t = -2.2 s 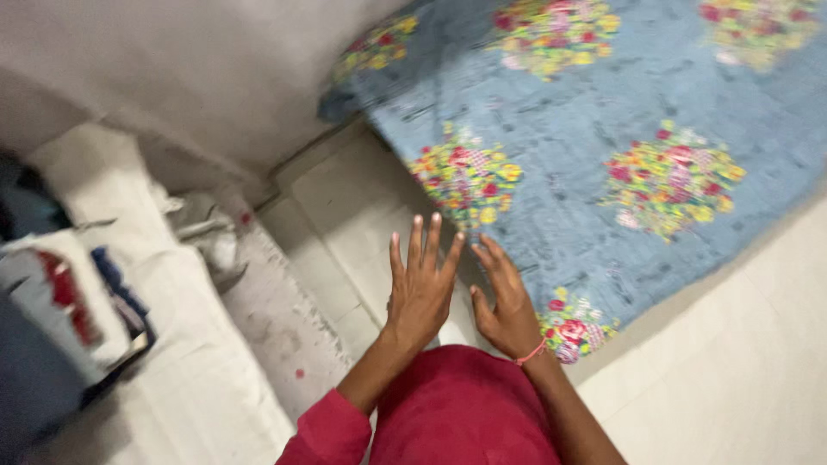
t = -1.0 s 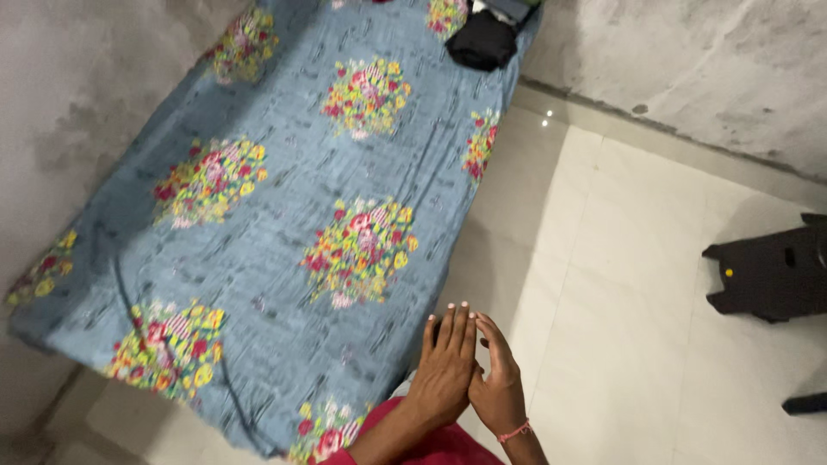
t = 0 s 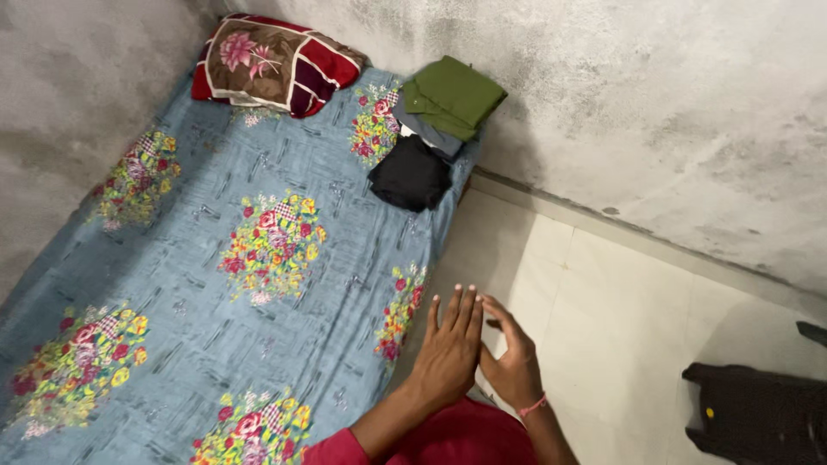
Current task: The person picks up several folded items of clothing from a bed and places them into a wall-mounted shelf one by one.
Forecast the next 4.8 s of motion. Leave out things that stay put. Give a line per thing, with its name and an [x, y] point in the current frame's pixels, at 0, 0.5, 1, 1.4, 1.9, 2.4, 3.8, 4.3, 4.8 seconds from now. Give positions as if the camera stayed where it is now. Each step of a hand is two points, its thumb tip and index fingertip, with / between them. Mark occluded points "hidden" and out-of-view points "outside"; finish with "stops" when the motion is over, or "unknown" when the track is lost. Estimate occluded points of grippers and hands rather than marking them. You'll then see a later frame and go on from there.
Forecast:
folded olive green garment: [454, 96] [454, 96] [454, 96] [457, 100] [453, 67] [440, 73] [541, 153] [564, 291] outside
left hand: [471, 345]/[475, 296] [504, 205]/[503, 167] [486, 90]/[482, 64] [443, 77]/[431, 62] [446, 66]/[431, 51] [418, 78]/[393, 43] [582, 189]/[516, 196] [636, 341]/[563, 351] outside
right hand: [475, 337]/[484, 300] [506, 202]/[509, 172] [506, 114]/[503, 118] [491, 97]/[497, 105] [485, 95]/[494, 93] [460, 65]/[454, 62] [555, 104]/[510, 89] [563, 237]/[509, 227] [606, 449]/[539, 446]

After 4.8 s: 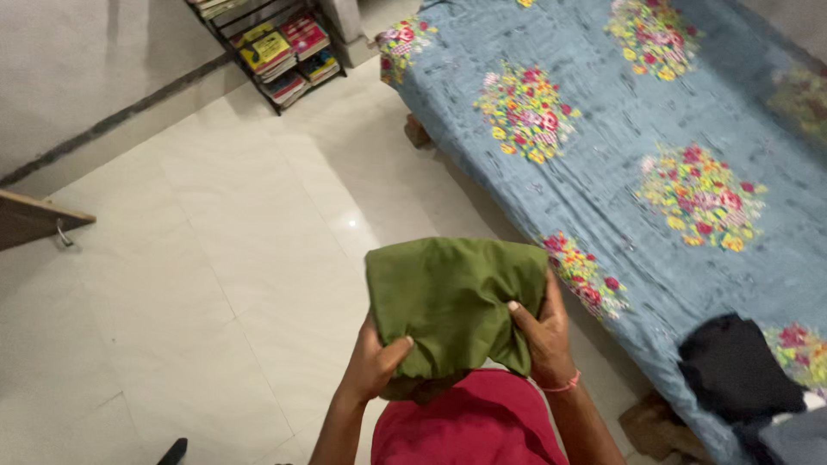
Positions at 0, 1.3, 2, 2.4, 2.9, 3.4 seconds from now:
folded olive green garment: [455, 307] outside outside outside outside outside
left hand: [405, 340]/[403, 296] [217, 59]/[222, 41] outside outside outside outside
right hand: [512, 306]/[536, 259] outside outside outside outside outside

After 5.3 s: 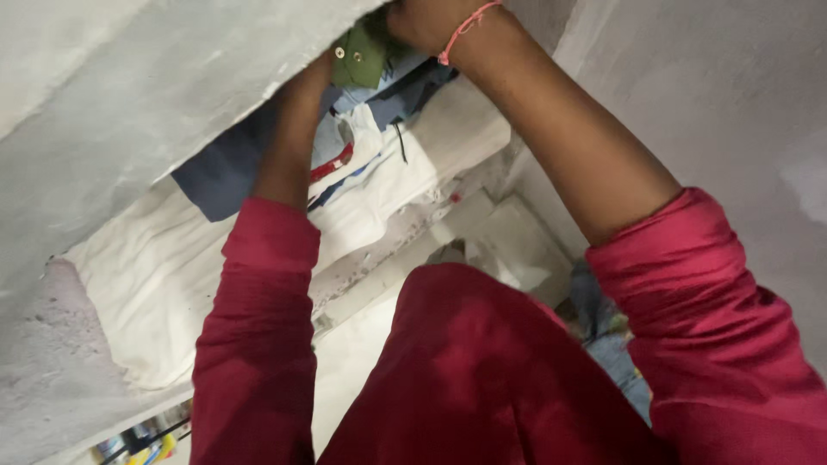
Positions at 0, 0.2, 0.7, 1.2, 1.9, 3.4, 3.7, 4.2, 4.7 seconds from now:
folded olive green garment: [364, 54] [371, 40] [354, 31] [336, 23] hidden hidden hidden hidden hidden
left hand: [334, 8]/outside outside unknown

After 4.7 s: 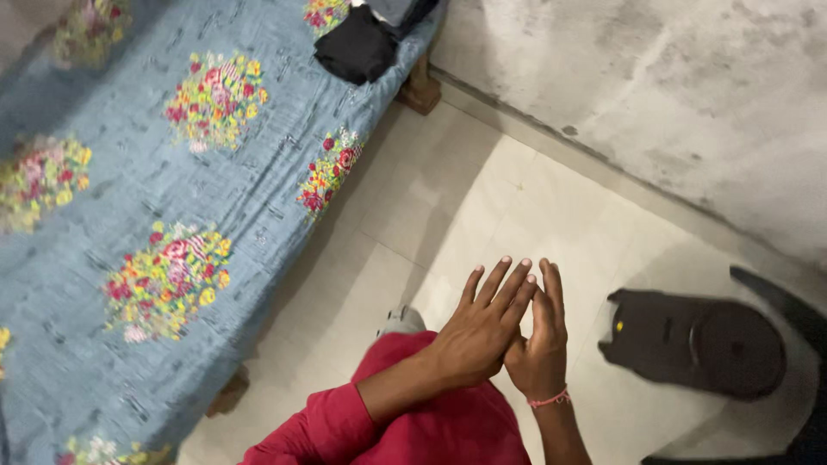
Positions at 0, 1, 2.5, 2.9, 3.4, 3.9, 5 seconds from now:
folded blue-grey garment: hidden outside outside outside outside [441, 20] [318, 306]
left hand: [499, 331]/[526, 279] [520, 42]/outside outside/[375, 29] outside/[385, 19] outside/[387, 12] [424, 52]/[405, 67] [362, 322]/[341, 324]
right hand: [513, 315]/[527, 279] [520, 15]/outside outside outside outside outside [282, 254]/[239, 294]

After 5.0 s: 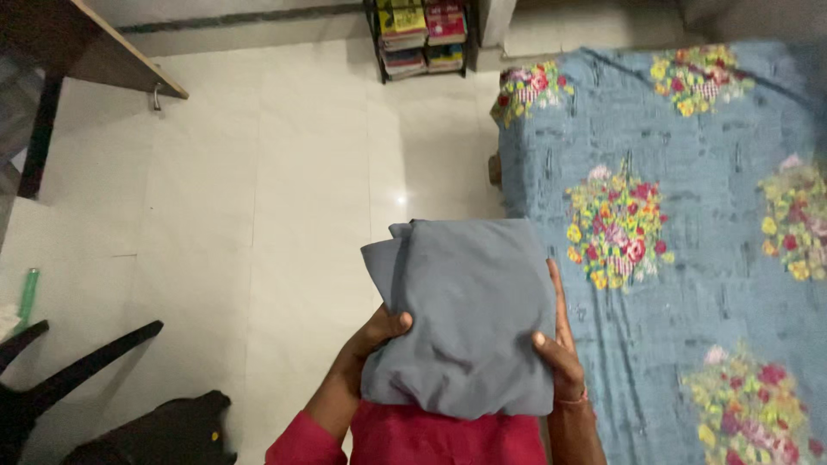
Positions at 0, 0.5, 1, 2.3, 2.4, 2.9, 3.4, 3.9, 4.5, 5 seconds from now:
folded blue-grey garment: [465, 316] [491, 143] outside outside outside outside outside outside outside outside
right hand: [532, 341]/[540, 274] [552, 132]/[553, 99] outside outside outside outside outside outside outside outside

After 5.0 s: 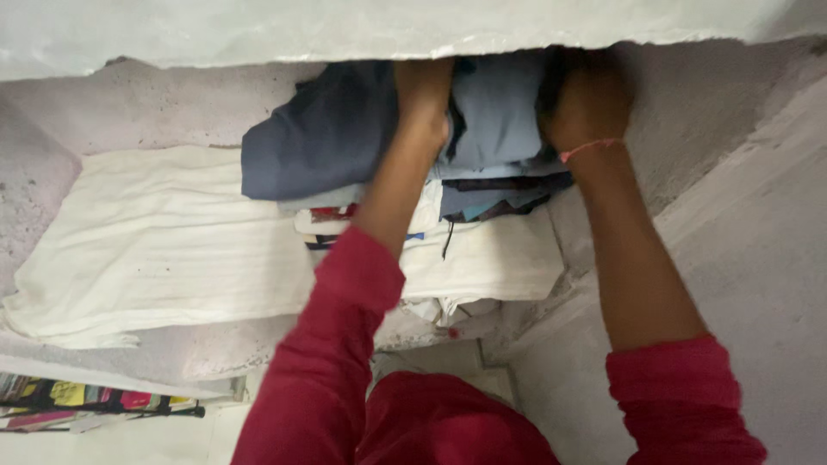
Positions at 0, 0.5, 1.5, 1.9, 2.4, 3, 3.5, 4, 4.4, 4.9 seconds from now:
folded blue-grey garment: [495, 106] [518, 89] [477, 149] hidden hidden hidden hidden hidden hidden hidden
left hand: [450, 39]/[445, 28] [510, 131]/[483, 69] [451, 279]/[447, 236] [323, 380]/[316, 338] outside outside outside unknown
right hand: [554, 90]/[565, 90] [527, 138]/[548, 79] [459, 259]/[452, 208] [334, 362]/[294, 309] outside outside outside unknown

